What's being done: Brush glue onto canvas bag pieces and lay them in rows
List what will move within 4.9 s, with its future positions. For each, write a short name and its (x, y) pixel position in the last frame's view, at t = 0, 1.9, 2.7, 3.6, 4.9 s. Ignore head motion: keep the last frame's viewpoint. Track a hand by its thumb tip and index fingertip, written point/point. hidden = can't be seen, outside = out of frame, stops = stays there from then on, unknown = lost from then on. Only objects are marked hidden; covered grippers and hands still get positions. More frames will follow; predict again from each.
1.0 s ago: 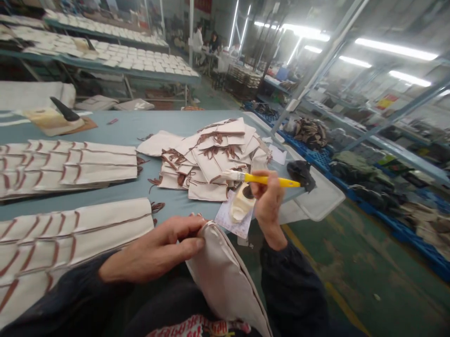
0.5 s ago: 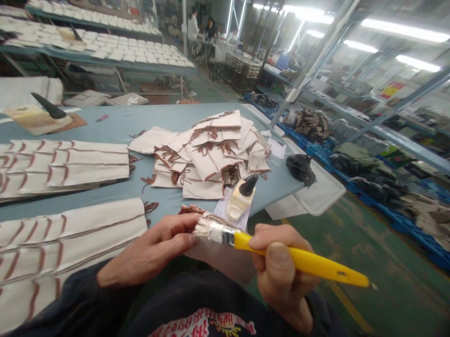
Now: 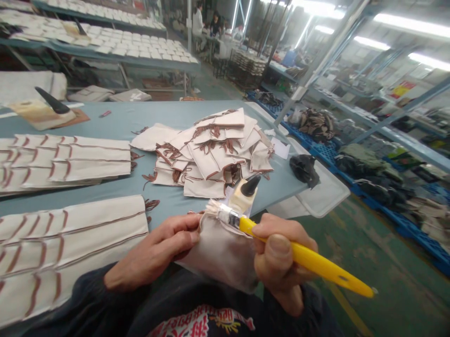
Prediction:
yellow-handled glue brush: (288, 248) hidden (240, 230) (289, 255) (281, 312)
cream canvas bag with brown trim: (219, 253) (213, 252) (215, 275) (228, 285) (205, 233)
left hand: (203, 239)/(217, 238) (200, 275)/(201, 300) (213, 313)/(219, 305) (214, 273)/(202, 287) (202, 266)/(207, 288)

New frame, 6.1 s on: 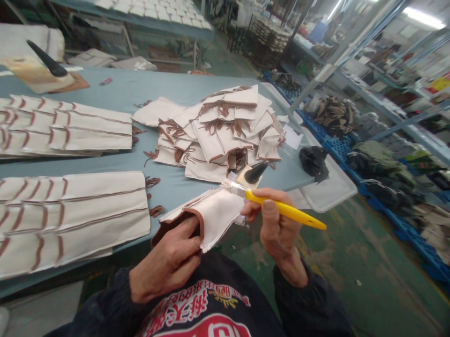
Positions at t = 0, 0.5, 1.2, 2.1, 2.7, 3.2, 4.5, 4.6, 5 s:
yellow-handled glue brush: (273, 205) (238, 187) (269, 196) (253, 241) (239, 279) (282, 257) (242, 209) (253, 199) (261, 204)
cream canvas bag with brown trim: (202, 217) (208, 236) (201, 224) (189, 208) (198, 211) (195, 211) (200, 237) (212, 234) (208, 231)
left hand: (195, 247)/(197, 265) (198, 261)/(205, 264) (192, 210)/(187, 223) (188, 226)/(186, 245) (187, 232)/(195, 245) (186, 237)/(192, 251) (195, 232)/(189, 243) (195, 228)/(189, 240) (194, 228)/(194, 236)
right hand: (265, 199)/(253, 195) (229, 187)/(222, 182) (271, 187)/(249, 200) unknown

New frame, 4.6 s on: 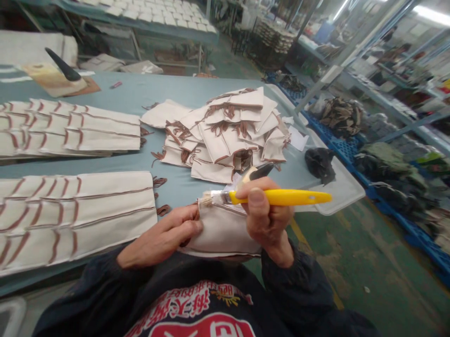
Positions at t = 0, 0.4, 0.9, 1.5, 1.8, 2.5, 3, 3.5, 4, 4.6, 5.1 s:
yellow-handled glue brush: (264, 198) (272, 203) (311, 237) (251, 295) (253, 302) (275, 267) (288, 248) (310, 213) (263, 210) (233, 191) (232, 191)
cream canvas bag with brown trim: (221, 231) (218, 229) (213, 212) (216, 214) (211, 215) (215, 215) (217, 216) (220, 225) (223, 230) (204, 223) (135, 216)
left hand: (205, 225)/(199, 236) (205, 225)/(203, 233) (204, 229)/(202, 249) (199, 236)/(204, 250) (200, 237)/(204, 252) (208, 238)/(215, 248) (211, 239)/(219, 247) (218, 234)/(229, 246) (223, 246)/(237, 251) (188, 235)/(192, 246) (125, 178)/(126, 179)
right hand: (248, 196)/(233, 203) (251, 198)/(236, 205) (268, 221)/(253, 225) (234, 288)/(225, 280) (239, 287)/(229, 283) (262, 256)/(247, 259) (274, 247)/(259, 257) (298, 208)/(285, 211) (256, 209)/(247, 205) (224, 189)/(218, 189) (229, 189)/(224, 188)

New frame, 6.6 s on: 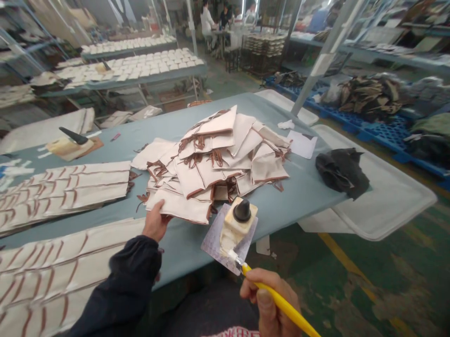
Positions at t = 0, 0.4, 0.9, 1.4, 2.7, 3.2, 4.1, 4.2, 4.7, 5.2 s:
yellow-handled glue brush: (271, 292) (254, 278) (183, 283) outside (240, 256) (233, 243) (245, 257) (251, 259) (247, 258) outside
cream canvas bag with brown trim: (179, 206) (152, 230) outside outside outside outside outside outside outside outside
left hand: (167, 199)/(168, 194) (120, 233)/(121, 209) unknown
right hand: (261, 291)/(248, 277) (239, 272)/(231, 268) (159, 275)/(167, 277) outside (235, 258)/(232, 253) (227, 244)/(226, 244) (245, 258)/(241, 250) (251, 258)/(247, 250) (249, 259)/(247, 254) outside

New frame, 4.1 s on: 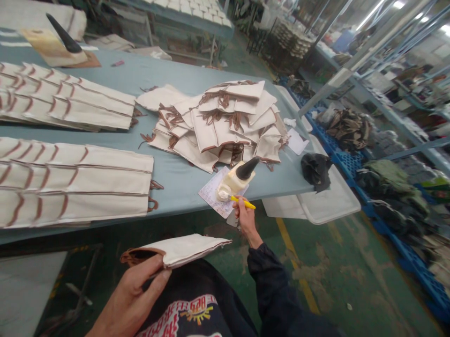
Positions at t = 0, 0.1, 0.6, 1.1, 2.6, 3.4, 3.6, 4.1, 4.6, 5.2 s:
yellow-handled glue brush: (239, 200) (242, 204) (239, 202) (265, 233) (231, 266) (238, 266) (235, 252) (248, 259) (250, 271) (265, 324)
cream canvas bag with brown trim: (179, 251) (178, 251) (170, 244) (172, 240) (172, 229) (185, 241) (184, 239) (189, 252) (191, 260) (189, 289)
left hand: (173, 268)/(178, 263) (171, 267)/(178, 263) (159, 257)/(168, 255) (150, 254)/(157, 266) (166, 253)/(170, 267) (177, 261)/(193, 269) (180, 259)/(196, 269) (179, 250)/(189, 258) (182, 257)/(194, 245) (171, 283)/(176, 276)
right hand: (241, 199)/(234, 198) (245, 201)/(238, 199) (243, 201)/(238, 201) (275, 224)/(263, 229) (244, 247)/(230, 265) (251, 237)/(241, 256) (241, 225)/(236, 241) (262, 234)/(252, 252) (273, 254)/(254, 267) (282, 325)/(251, 319)

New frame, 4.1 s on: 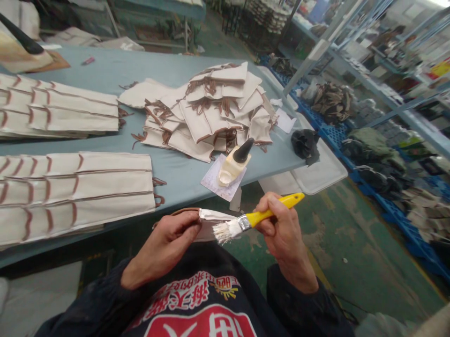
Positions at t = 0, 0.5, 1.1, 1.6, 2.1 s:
yellow-handled glue brush: (259, 217) (263, 224) (282, 245) (259, 267) (242, 267)
cream canvas bag with brown trim: (207, 225) (211, 229) (216, 246) (212, 252) (206, 243)
left hand: (199, 224)/(208, 230) (204, 225)/(210, 219) (202, 242)/(202, 242) (204, 247)/(207, 241) (202, 242)/(206, 227)
right hand: (268, 195)/(261, 212) (279, 206)/(265, 222) (294, 241)/(270, 247) (255, 273)/(237, 263) (247, 277)/(232, 264)

